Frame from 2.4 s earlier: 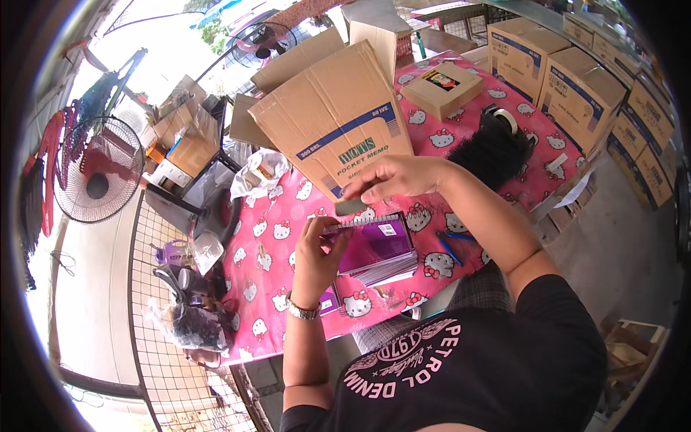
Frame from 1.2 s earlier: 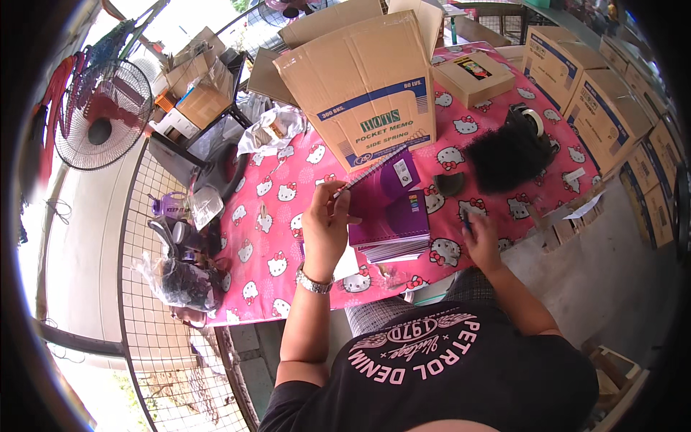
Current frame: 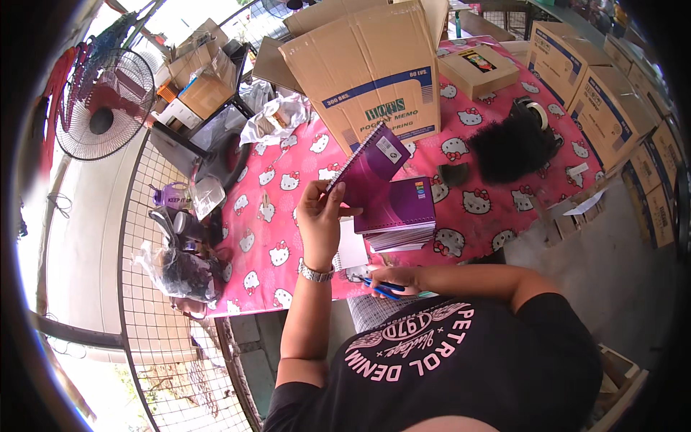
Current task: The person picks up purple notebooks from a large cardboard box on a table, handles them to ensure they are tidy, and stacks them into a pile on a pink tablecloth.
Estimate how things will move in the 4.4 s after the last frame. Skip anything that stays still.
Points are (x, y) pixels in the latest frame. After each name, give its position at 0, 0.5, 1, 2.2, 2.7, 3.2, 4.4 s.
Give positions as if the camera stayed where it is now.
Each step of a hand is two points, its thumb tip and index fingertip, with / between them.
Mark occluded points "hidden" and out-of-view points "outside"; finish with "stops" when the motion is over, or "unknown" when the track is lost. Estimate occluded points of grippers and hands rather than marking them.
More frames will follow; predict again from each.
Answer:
blue-handled pliers: (382, 287) (343, 292) (459, 222) (475, 225) stops
dark green rubber pad: (455, 174) (455, 174) (455, 174) (455, 174) (455, 174) (424, 148) (393, 159)
purple pocket notebook: (369, 168) (307, 214) hidden (349, 236) stops
purple pocket notebook: (397, 205) (397, 205) (397, 205) (393, 190) (403, 188) (392, 199) (388, 193)
left hand: (340, 184)/(339, 188) (290, 231)/(295, 236) (358, 223)/(351, 209) (398, 190)/(393, 182) (411, 196)/(411, 184) (399, 194)/(389, 184) (371, 200)/(359, 181)
right hand: (369, 285)/(363, 286) (349, 304)/(343, 291) (460, 229)/(464, 213) (431, 189)/(420, 176) (430, 135)/(427, 131) (416, 147)/(406, 141) (396, 182)/(386, 167)

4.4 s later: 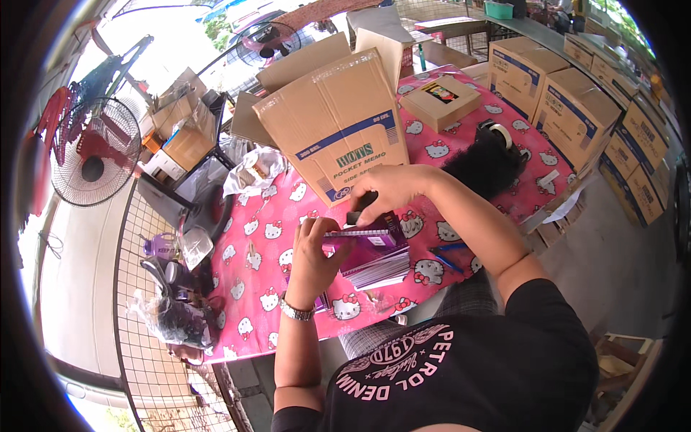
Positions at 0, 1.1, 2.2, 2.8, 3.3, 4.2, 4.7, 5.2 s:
blue-handled pliers: (446, 254) (450, 238) (373, 244) (458, 252) stops
dark green rubber pad: (362, 206) (423, 219) stops
purple pocket notebook: (358, 238) (355, 229) (317, 212) (319, 278) stops
purple pocket notebook: (374, 251) (374, 251) (374, 251) (374, 251) (374, 238) (378, 229) stops
left hand: (346, 245)/(334, 229) (331, 231)/(327, 225) (298, 245)/(296, 231) (306, 251)/(301, 238) (368, 271)/(380, 258) (373, 230)/(369, 223) (376, 229)/(373, 217) (385, 238)/(385, 228)
right hand: (367, 227)/(358, 213) (450, 249)/(451, 230) (374, 250)/(368, 225) (442, 190)/(443, 187) (432, 180)/(420, 163) (401, 224)/(397, 217) (400, 229)/(395, 220) (409, 196)/(414, 190)

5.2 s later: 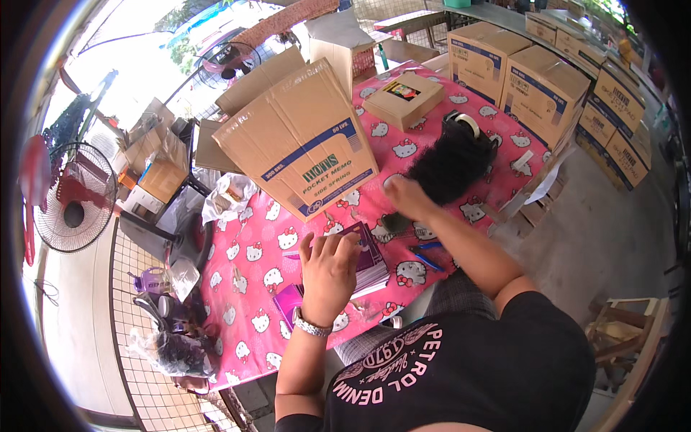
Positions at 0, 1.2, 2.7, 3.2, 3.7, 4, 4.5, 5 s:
blue-handled pliers: (425, 254) (425, 254) (412, 235) (328, 263) (316, 272) (310, 275) (379, 231) (405, 259)
dark green rubber pad: (395, 222) (334, 208) (386, 220) stops
purple pocket notebook: (340, 244) (330, 250) (323, 239) (322, 236) (314, 241) (317, 240) (264, 276) (277, 297)
left hand: (353, 249)/(351, 240) (311, 249)/(302, 239) (311, 241)/(306, 240) (310, 246)/(303, 248) (306, 249)/(303, 247) (310, 258)/(306, 246) (267, 295)/(262, 292) (331, 280)/(319, 265)
right hand: (376, 202)/(381, 194) (344, 203)/(319, 209) (417, 248)/(416, 222) (349, 270)/(334, 236) (339, 274)/(323, 243) (335, 277)/(319, 248) (387, 248)/(383, 227) (406, 193)/(408, 192)

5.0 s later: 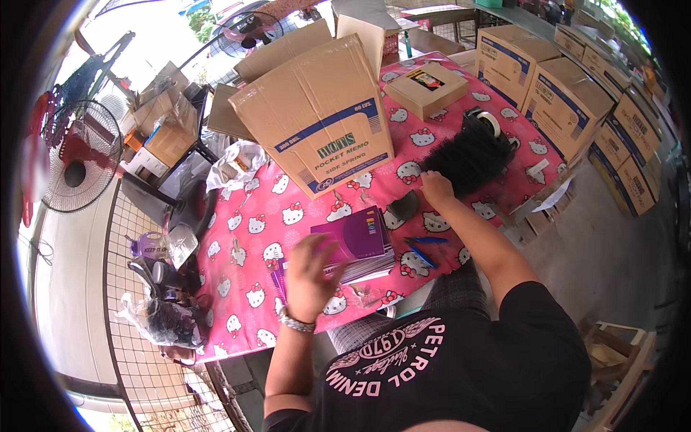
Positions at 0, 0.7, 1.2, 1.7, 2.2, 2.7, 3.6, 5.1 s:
dark green rubber pad: (404, 206) hidden hidden (392, 210) (374, 194) (351, 192) (408, 209) (408, 209)
purple pocket notebook: (351, 237) (351, 225) (353, 222) (342, 226) (351, 229) (347, 225) (340, 216) (298, 279)
left hand: (337, 262)/(327, 245) (354, 226)/(350, 218) (369, 224)/(366, 207) (361, 226)/(359, 214) (349, 227)/(336, 215) (326, 228)/(317, 218) (314, 222)/(309, 215) (310, 274)/(290, 258)
right hand: (420, 182)/(423, 181) (381, 210)/(373, 205) (382, 221)/(374, 199) (393, 212)/(401, 196) (380, 205)/(355, 195) (360, 203)/(335, 196) (419, 264)/(418, 237) (422, 200)/(425, 192)

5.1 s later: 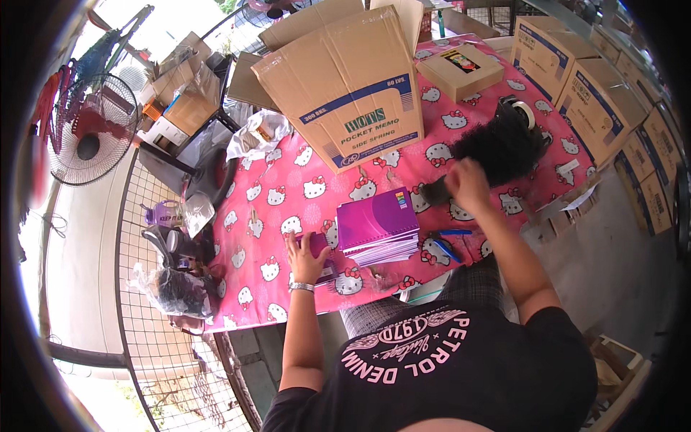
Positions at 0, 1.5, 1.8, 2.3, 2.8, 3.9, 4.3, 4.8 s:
dark green rubber pad: (436, 192) (436, 192) (436, 192) (436, 192) (406, 185) (381, 175) (359, 179) (431, 195)
purple pocket notebook: (315, 255) (303, 267) stops
purple pocket notebook: (377, 218) (376, 211) (377, 210) (371, 214) (373, 217) (370, 208) (369, 210) (364, 196)
left hand: (328, 249)/(308, 231) (379, 215)/(373, 202) (378, 218)/(376, 203) (395, 223)/(393, 209) (390, 223)/(366, 207) (348, 212)/(340, 200) (348, 208)/(337, 197) (340, 204)/(331, 196)
right hand: (451, 184)/(455, 176) (412, 208)/(403, 202) (414, 209)/(404, 204) (417, 170)/(420, 167) (407, 167)/(390, 168) (384, 194)/(357, 180) (366, 188)/(352, 179) (436, 245)/(439, 222)

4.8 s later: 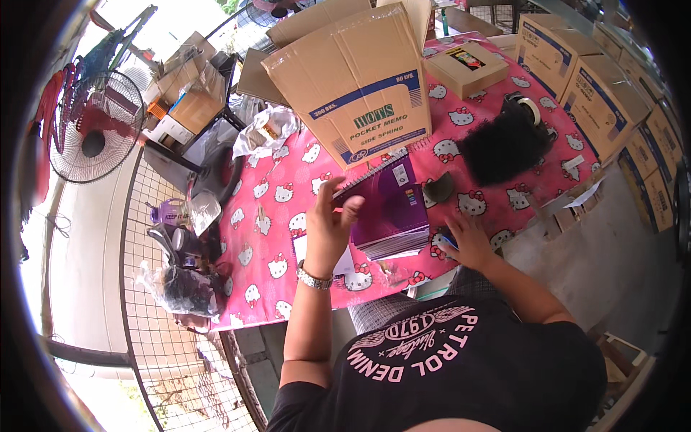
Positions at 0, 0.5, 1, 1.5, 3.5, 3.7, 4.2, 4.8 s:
blue-handled pliers: (448, 240) (402, 226) (368, 230) (364, 237) (463, 226) (476, 227) stops
purple pocket notebook: (378, 188) (388, 185) (378, 190) (380, 190) (310, 251) stops
purple pocket notebook: (393, 218) (393, 218) (393, 218) (393, 218) (393, 218) (393, 218) (399, 205) (406, 196)
left hand: (354, 195)/(345, 187) (354, 194)/(348, 188) (354, 200)/(354, 191) (353, 204)/(351, 192) (321, 273)/(314, 277) (327, 279)/(326, 292) (393, 241)/(399, 224) (393, 204)/(383, 193)
right hand: (446, 240)/(449, 216) (408, 238)/(406, 193) (386, 240)/(380, 201) (383, 240)/(376, 201) (465, 252)/(470, 226) (460, 191)/(469, 176) (471, 152)/(468, 147) (421, 192)/(413, 184)

